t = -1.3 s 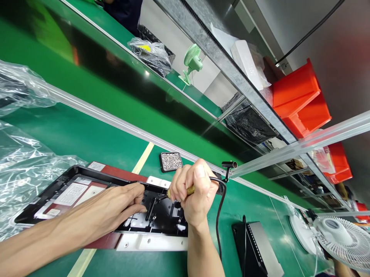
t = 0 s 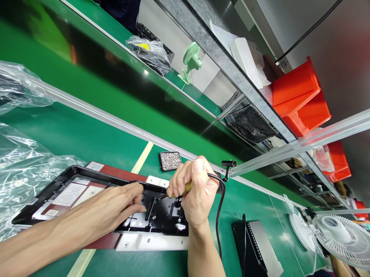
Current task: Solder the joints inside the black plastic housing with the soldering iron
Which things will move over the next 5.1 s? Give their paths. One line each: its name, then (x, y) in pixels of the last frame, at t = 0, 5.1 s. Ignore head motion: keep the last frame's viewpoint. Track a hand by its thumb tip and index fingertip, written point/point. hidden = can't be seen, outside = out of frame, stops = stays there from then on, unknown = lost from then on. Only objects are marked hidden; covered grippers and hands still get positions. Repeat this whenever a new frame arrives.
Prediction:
yellow-handled soldering iron: (182, 189) (234, 167)
left hand: (142, 201)/(130, 209) (125, 197)/(104, 206)
right hand: (191, 154)/(188, 186) (209, 239)/(195, 230)

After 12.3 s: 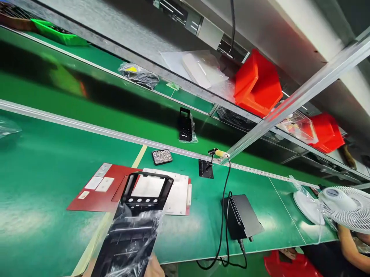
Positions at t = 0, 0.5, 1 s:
black plastic housing: hidden (124, 242) (141, 239)

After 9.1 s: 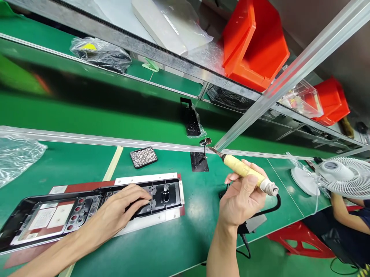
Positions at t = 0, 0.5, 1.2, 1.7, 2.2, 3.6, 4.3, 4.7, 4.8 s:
yellow-handled soldering iron: (242, 168) (241, 179) (234, 192) (185, 194) (152, 195) (167, 198) (161, 197) stops
left hand: (147, 199)/(151, 200) (147, 202)/(154, 207) (139, 207)/(156, 208) (130, 208)/(141, 199) (127, 205)/(136, 199) (145, 154)/(143, 158) (133, 177)/(134, 181) (131, 188)/(134, 193) (132, 187)/(134, 193)
right hand: (252, 170)/(249, 167) (253, 181)/(248, 176) (265, 196)/(242, 191) (226, 175)/(199, 195) (170, 171)/(164, 197) (169, 185)/(160, 201) (166, 177)/(159, 201) stops

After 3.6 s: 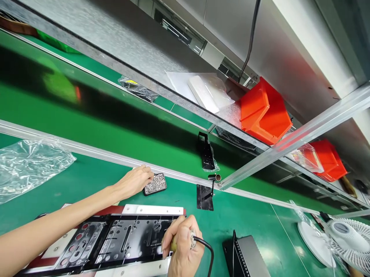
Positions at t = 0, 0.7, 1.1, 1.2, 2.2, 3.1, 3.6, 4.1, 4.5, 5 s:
left hand: (153, 178)/(149, 182) (146, 207)/(141, 211) (140, 219)/(139, 226) (141, 219)/(139, 226) (147, 222)/(147, 229) unknown
right hand: (184, 225)/(170, 244) (189, 217)/(175, 245) (188, 218)/(175, 246) (189, 219)/(176, 247) (191, 222)/(178, 248) stops

